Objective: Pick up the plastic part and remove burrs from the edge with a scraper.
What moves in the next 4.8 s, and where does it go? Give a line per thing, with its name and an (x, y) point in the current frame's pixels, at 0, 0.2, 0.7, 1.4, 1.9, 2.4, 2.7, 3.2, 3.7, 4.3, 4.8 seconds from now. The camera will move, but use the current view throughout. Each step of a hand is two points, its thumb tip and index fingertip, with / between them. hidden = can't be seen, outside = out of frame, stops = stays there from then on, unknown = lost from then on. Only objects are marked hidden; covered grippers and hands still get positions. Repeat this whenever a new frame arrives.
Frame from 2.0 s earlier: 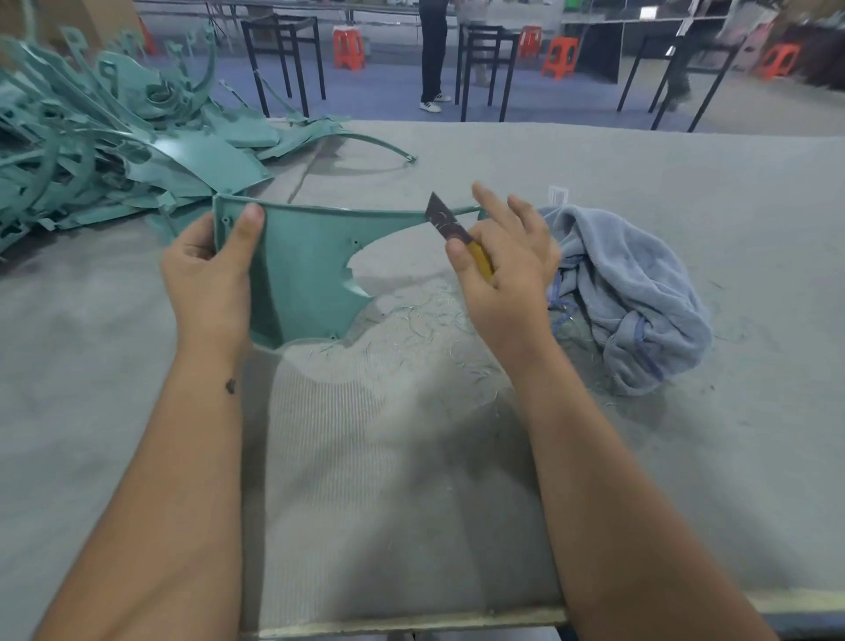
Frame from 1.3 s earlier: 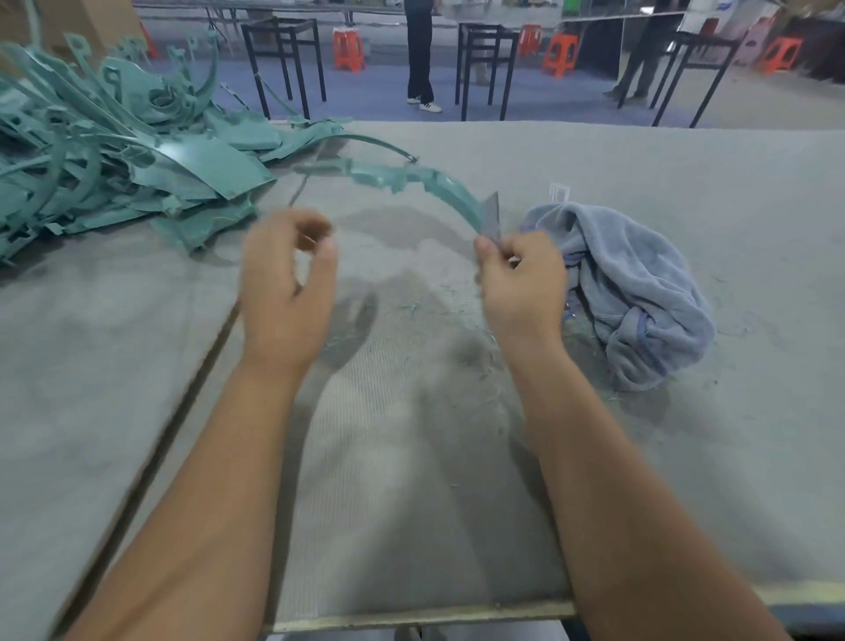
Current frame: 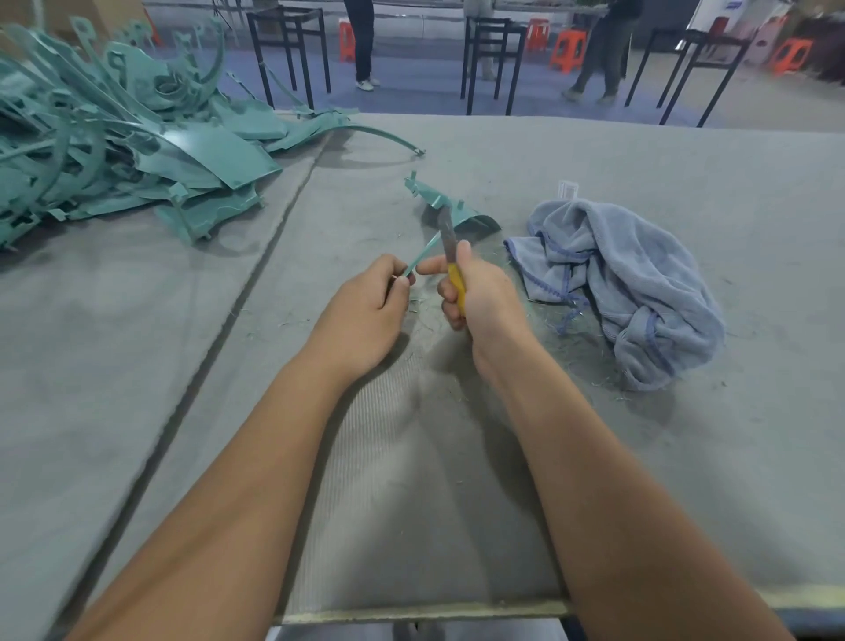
teal plastic part with curved arm: (449, 218) (458, 213) (442, 188) (457, 212) (454, 223) (448, 200) (458, 207) (462, 219) (461, 221) (457, 233) (459, 240)
yellow-handled scraper knife: (452, 258) (448, 259) (426, 274) (412, 271) (415, 270) (400, 272) (401, 279) (402, 279) (426, 267) (406, 271) (409, 271)
left hand: (401, 273)/(410, 286) (402, 268)/(410, 285) (426, 287)/(425, 261) (425, 284)/(427, 273) (397, 287)/(406, 301) (400, 290)/(399, 297) (425, 281)/(411, 307) (426, 282)/(417, 306) (408, 274)/(414, 310) (423, 277)/(413, 307) (401, 283)/(402, 309)
right hand: (458, 244)/(417, 273) (437, 256)/(433, 266) (427, 261)/(425, 288) (421, 271)/(422, 303) (423, 271)/(415, 291) (411, 277)/(417, 304) (415, 274)/(421, 303) (416, 270)/(430, 307) (435, 257)/(436, 292) (417, 277)/(416, 307) (419, 273)/(417, 295)

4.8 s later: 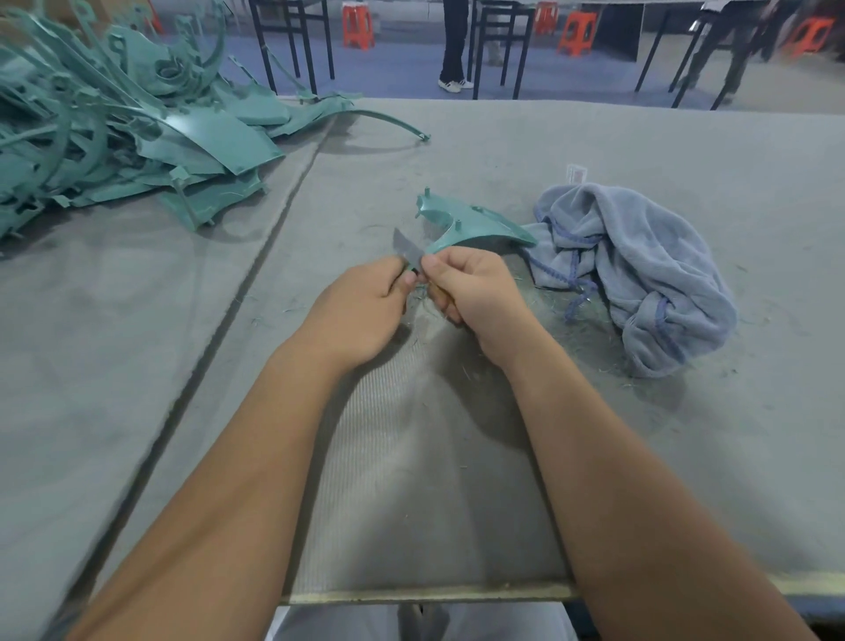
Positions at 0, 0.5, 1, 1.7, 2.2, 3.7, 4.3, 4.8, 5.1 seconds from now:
teal plastic part with curved arm: (465, 225) (467, 218) (472, 215) (463, 219) (468, 212) (471, 214) (477, 212) (463, 216) (456, 209)
yellow-handled scraper knife: (415, 256) (409, 247) (420, 234) (441, 240) (435, 261) (432, 248) (460, 236) (479, 229) (512, 228)
left hand: (406, 269)/(407, 295) (415, 251)/(408, 283) (426, 232)/(433, 254) (434, 261)/(421, 291) (403, 251)/(421, 271) (404, 251)/(416, 284) (402, 251)/(417, 283) (403, 251)/(418, 283) (393, 248)/(409, 278)
right hand: (425, 259)/(422, 281) (425, 258)/(423, 280) (436, 252)/(431, 271) (450, 249)/(443, 270) (437, 250)/(436, 275) (442, 250)/(439, 273) (470, 239)/(465, 262) (487, 234)/(474, 257) (517, 237)/(499, 260)

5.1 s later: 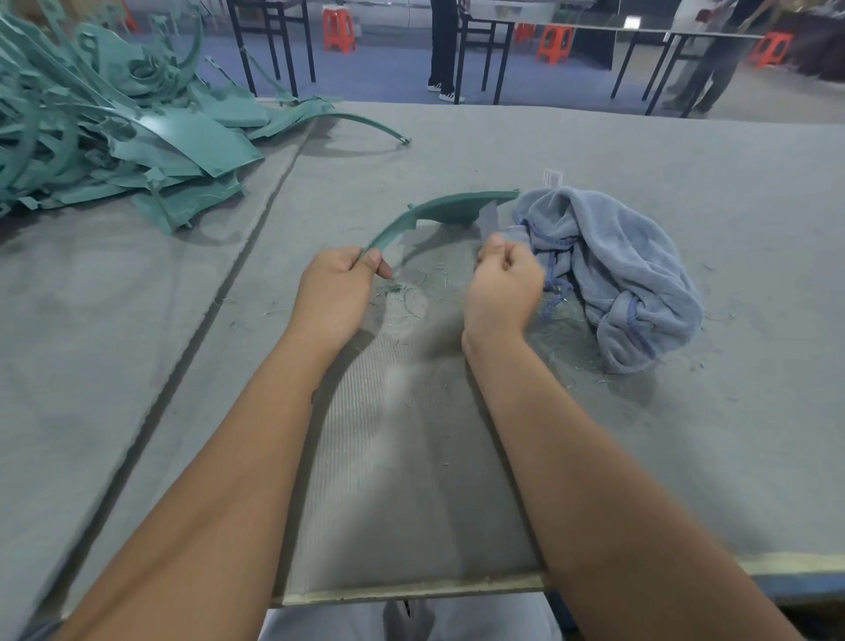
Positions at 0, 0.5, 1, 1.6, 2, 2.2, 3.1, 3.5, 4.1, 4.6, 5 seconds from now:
teal plastic part with curved arm: (436, 210) (445, 219) (439, 220) (434, 217) (434, 212) (421, 214) (408, 210) (414, 215) (427, 227) stops
yellow-handled scraper knife: (490, 229) (507, 218) (496, 240) (479, 245) (486, 241) (502, 219) (458, 239) (494, 229) (479, 237) (445, 233) (453, 235)
left hand: (374, 249)/(390, 279) (383, 257)/(401, 283) (388, 258)/(412, 222) (384, 259)/(404, 223) (378, 251)/(389, 224) (369, 252)/(370, 276) (357, 253)/(375, 276) (362, 258)/(379, 282) (373, 267)/(386, 294) stops
right hand: (496, 238)/(478, 260) (503, 227)/(476, 238) (502, 240)/(480, 256) (480, 243)/(470, 268) (486, 235)/(476, 260) (506, 219)/(481, 237) (464, 248)/(466, 263) (505, 240)/(495, 242) (490, 244)/(483, 245) (455, 242)/(450, 248) (464, 246)/(461, 250)

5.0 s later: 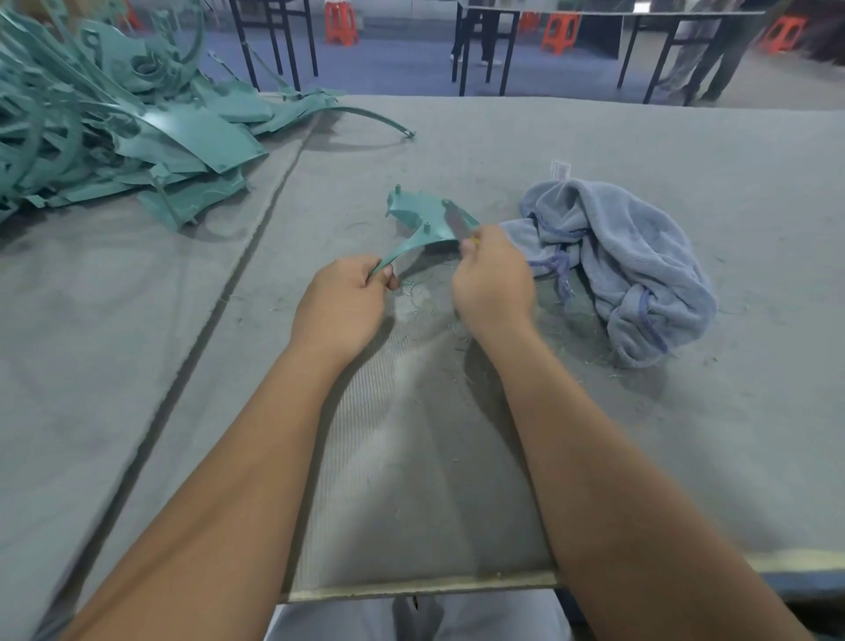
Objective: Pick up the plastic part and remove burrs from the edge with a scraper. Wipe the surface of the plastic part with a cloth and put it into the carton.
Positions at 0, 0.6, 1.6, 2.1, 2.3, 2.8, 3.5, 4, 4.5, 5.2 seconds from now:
teal plastic part with curved arm: (430, 223) (360, 145) (394, 146) (396, 149) (417, 156) (419, 145) (404, 225) (395, 240) (385, 217) (381, 237)
yellow-handled scraper knife: (462, 230) (453, 284) (461, 291) stops
light blue cloth: (619, 262) (619, 262) (568, 259) (557, 259) (567, 259) (586, 262) (565, 264) (579, 251) (544, 259) (547, 258)
left hand: (380, 264)/(392, 292) (321, 223)/(350, 231) (340, 230)/(368, 236) (343, 228)/(371, 238) (354, 230)/(381, 242) (361, 237)/(373, 219) (400, 246)/(402, 250) (376, 258)/(371, 243) (404, 294)/(395, 227) (396, 301)/(400, 219)
right hand: (473, 241)/(469, 245) (475, 248)/(480, 281) (587, 220)/(577, 243) (605, 264)/(606, 266) (608, 280)/(615, 278) (575, 171)/(587, 190) (469, 234)/(464, 220) (486, 172)/(490, 164) (399, 251)/(376, 234) (420, 194)/(400, 161)

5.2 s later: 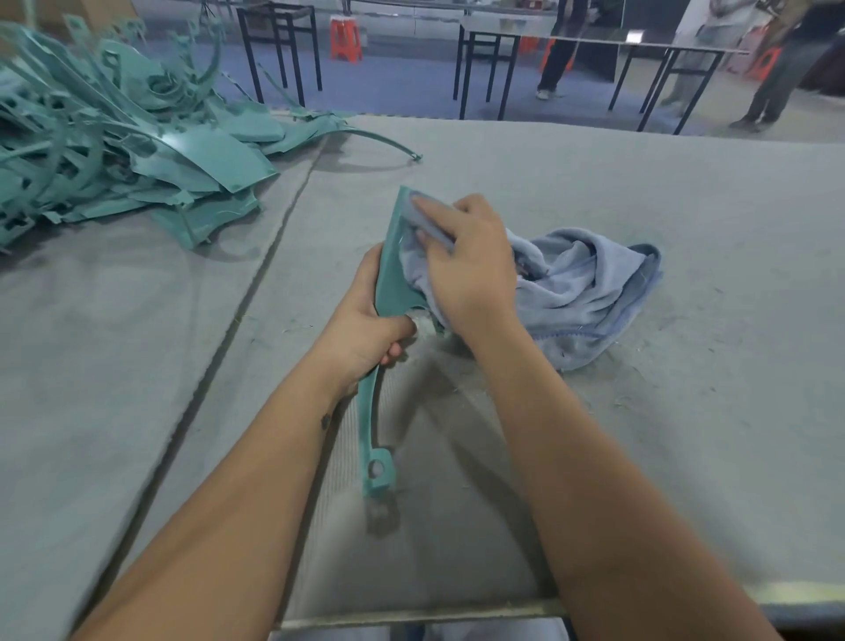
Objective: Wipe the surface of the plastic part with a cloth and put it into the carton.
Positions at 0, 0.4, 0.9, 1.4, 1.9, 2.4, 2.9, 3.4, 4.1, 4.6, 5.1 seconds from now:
teal plastic part with curved arm: (393, 264) (402, 217) (401, 255) (402, 258) (400, 255) (414, 257) (420, 267) (395, 274) (400, 242) (340, 220) (276, 235)
light blue cloth: (554, 291) (538, 287) (551, 294) (558, 294) (555, 294) (554, 286) (570, 296) (545, 296) (538, 300) (515, 301) (538, 302)
left hand: (406, 326)/(412, 248) (404, 319)/(396, 239) (393, 322)/(390, 250) (398, 316)/(388, 251) (397, 313)/(389, 251) (404, 284)/(392, 243) (406, 321)/(402, 249) (400, 266)/(427, 242) (336, 234)/(399, 226) (316, 244)/(310, 215) (342, 252)/(337, 236)
right hand: (432, 224)/(414, 193) (400, 265)/(367, 233) (430, 288)/(403, 284) (453, 299)/(424, 311) (449, 299)/(411, 311) (515, 223)/(518, 204) (490, 249)/(466, 255) (419, 273)/(396, 254) (396, 323)/(363, 330) (477, 254)/(472, 233) (434, 289)/(411, 266)

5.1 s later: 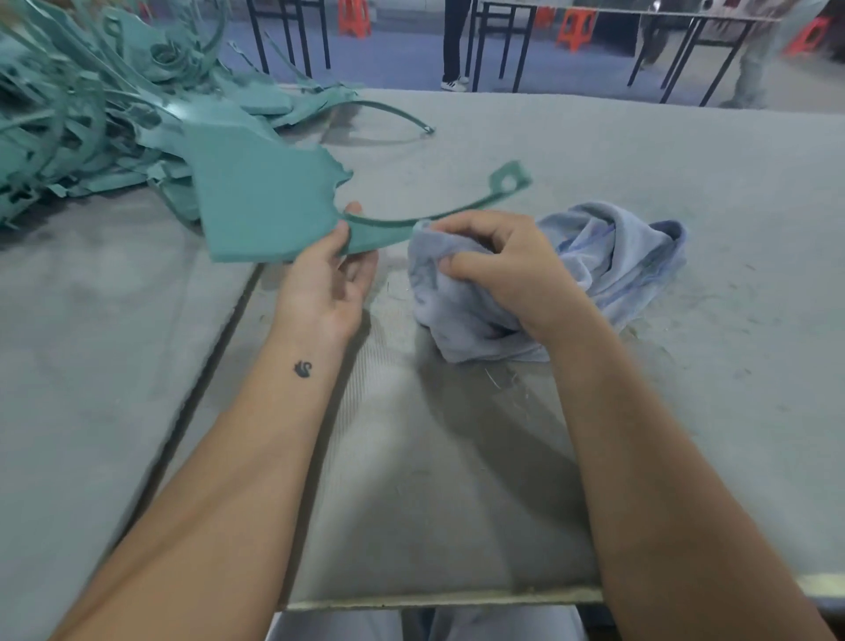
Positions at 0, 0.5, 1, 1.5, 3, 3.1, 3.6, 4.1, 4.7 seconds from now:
teal plastic part with curved arm: (284, 205) (312, 228) (313, 238) (305, 234) (386, 188) (429, 195) (411, 219) (420, 217) (423, 205)
left hand: (353, 224)/(348, 207) (384, 236)/(383, 217) (388, 245)/(388, 226) (385, 244)/(384, 226) (393, 252)/(400, 236) (414, 258)/(409, 230) (386, 206)/(459, 224) (417, 304)/(443, 232) (411, 248)/(435, 233)
right hand: (450, 262)/(426, 237) (457, 237)/(441, 226) (450, 246)/(428, 237) (439, 253)/(418, 243) (469, 231)/(473, 214) (464, 229)/(471, 212) (423, 249)/(411, 245) (433, 250)/(430, 249) (442, 238)/(441, 242)

